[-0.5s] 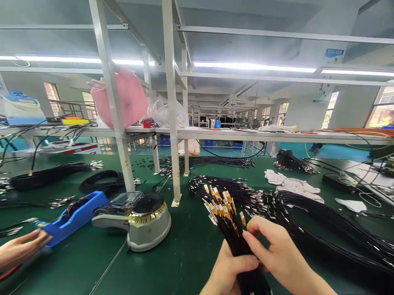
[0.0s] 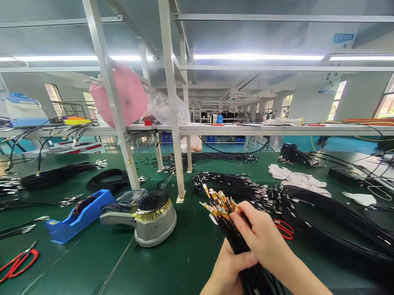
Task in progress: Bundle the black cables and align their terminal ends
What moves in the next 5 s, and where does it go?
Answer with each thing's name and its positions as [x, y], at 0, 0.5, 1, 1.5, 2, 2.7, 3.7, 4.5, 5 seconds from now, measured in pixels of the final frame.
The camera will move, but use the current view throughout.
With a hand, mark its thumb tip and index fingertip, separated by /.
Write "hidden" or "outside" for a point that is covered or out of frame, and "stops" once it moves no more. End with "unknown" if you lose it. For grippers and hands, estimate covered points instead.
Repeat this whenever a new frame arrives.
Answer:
bundle of black cables with metal terminals: [243, 252] [248, 258] [220, 268] [219, 270] [219, 274] [223, 271] [241, 272] [239, 276] [242, 273]
left hand: [260, 258]/[255, 228] [261, 261]/[259, 242] outside/[236, 282] [222, 285]/[235, 255] [220, 283]/[232, 256] [225, 268]/[226, 247] [247, 268]/[249, 251] [237, 267]/[235, 219] [241, 270]/[245, 241]
right hand: [235, 213]/[241, 225] [245, 240]/[254, 250] [227, 235]/[221, 241] [224, 252]/[223, 244] [221, 242]/[220, 243] [230, 237]/[228, 241] [233, 225]/[226, 218] [248, 259]/[245, 268] [241, 232]/[242, 233]

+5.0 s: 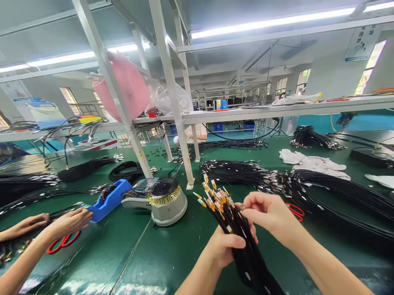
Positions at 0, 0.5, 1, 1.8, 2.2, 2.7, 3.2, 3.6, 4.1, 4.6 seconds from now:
bundle of black cables with metal terminals: [246, 250] [246, 253] [246, 253] [326, 256] outside [344, 254] [281, 249] [269, 247] [268, 244] [259, 242]
left hand: [245, 247]/[249, 223] [254, 233]/[248, 216] [262, 245]/[253, 223] [369, 254]/[328, 210] unknown
right hand: [244, 214]/[246, 215] [236, 210]/[225, 210] [250, 224]/[253, 232] [296, 270]/[299, 255] outside [348, 287]/[315, 257] [286, 222]/[278, 218] [289, 225]/[288, 232] [273, 223]/[275, 241] [280, 223]/[280, 239]

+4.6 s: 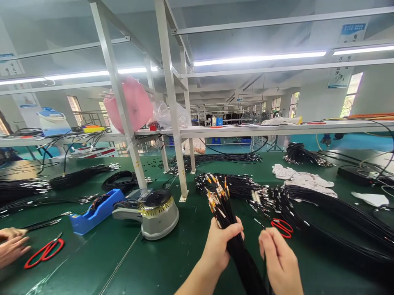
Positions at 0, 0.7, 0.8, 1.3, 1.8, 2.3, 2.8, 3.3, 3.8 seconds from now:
bundle of black cables with metal terminals: [239, 250] [245, 248] [246, 248] [246, 246] [247, 244] [270, 268] outside outside outside
left hand: [244, 225]/[240, 224] [251, 230]/[249, 223] [253, 230]/[251, 225] [252, 226]/[256, 225] [252, 225]/[250, 220] [266, 221]/[258, 208] outside unknown
right hand: [258, 232]/[258, 248] [251, 215]/[242, 203] [252, 200]/[241, 177] [249, 185]/[239, 178] [239, 191]/[238, 194] [259, 205]/[251, 198] outside outside outside

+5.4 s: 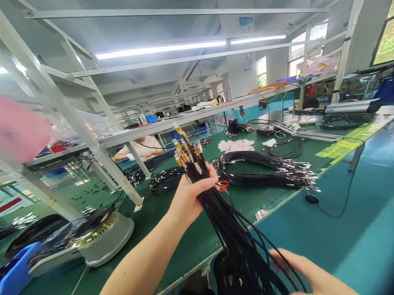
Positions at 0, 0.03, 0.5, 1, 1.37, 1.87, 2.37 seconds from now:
bundle of black cables with metal terminals: [231, 229] [229, 229] [206, 229] [196, 239] [192, 233] [195, 232] [201, 244]
left hand: [218, 181]/[215, 171] [216, 182]/[212, 172] [190, 202]/[183, 191] [171, 209]/[167, 196] [173, 213]/[170, 200] [174, 200]/[170, 193] [171, 205]/[166, 197]

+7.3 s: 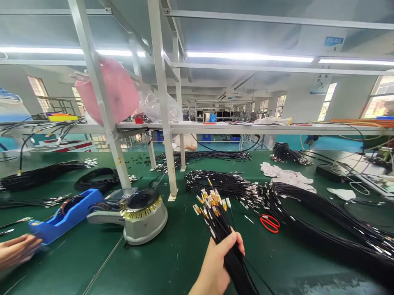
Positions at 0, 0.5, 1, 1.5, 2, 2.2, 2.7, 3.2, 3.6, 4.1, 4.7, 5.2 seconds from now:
bundle of black cables with metal terminals: [233, 256] [257, 255] [261, 253] [258, 256] [255, 253] [249, 251] [251, 270] [253, 279] [252, 267] [249, 273] [252, 263] [241, 253]
left hand: [236, 233]/[235, 235] [277, 268]/[266, 250] [278, 258]/[270, 253] [279, 265]/[270, 240] [259, 269]/[272, 259] [259, 266]/[265, 256] [263, 261]/[263, 247] [265, 278]/[267, 261] [258, 275]/[260, 255] [256, 275]/[256, 256] [262, 287]/[268, 269] [245, 241]/[238, 232]

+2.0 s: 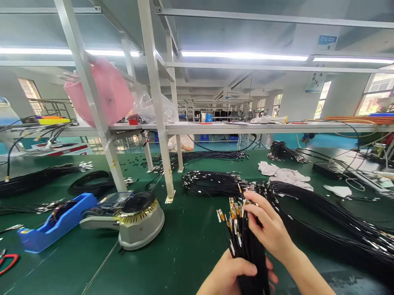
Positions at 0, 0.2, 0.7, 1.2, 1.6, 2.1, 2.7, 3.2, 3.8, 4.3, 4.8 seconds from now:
bundle of black cables with metal terminals: [251, 256] [245, 255] [247, 274] [250, 283] [249, 271] [246, 277] [249, 267] [238, 257] [244, 268] [280, 287] hidden
left hand: [256, 273]/[269, 261] [256, 269]/[262, 258] [260, 264]/[260, 250] [262, 282]/[264, 264] [255, 279]/[257, 258] [253, 278]/[253, 259] [259, 292]/[265, 272] [242, 244]/[235, 234] [244, 249]/[240, 234] [263, 254]/[260, 255] outside
right hand: [252, 212]/[242, 207] [249, 217]/[242, 218] [240, 235]/[239, 241] [250, 254]/[252, 270] [243, 229]/[238, 237] [244, 237]/[241, 248] [246, 248]/[247, 237] [234, 228]/[233, 227] [245, 234]/[242, 232] [305, 247]/[300, 254] unknown

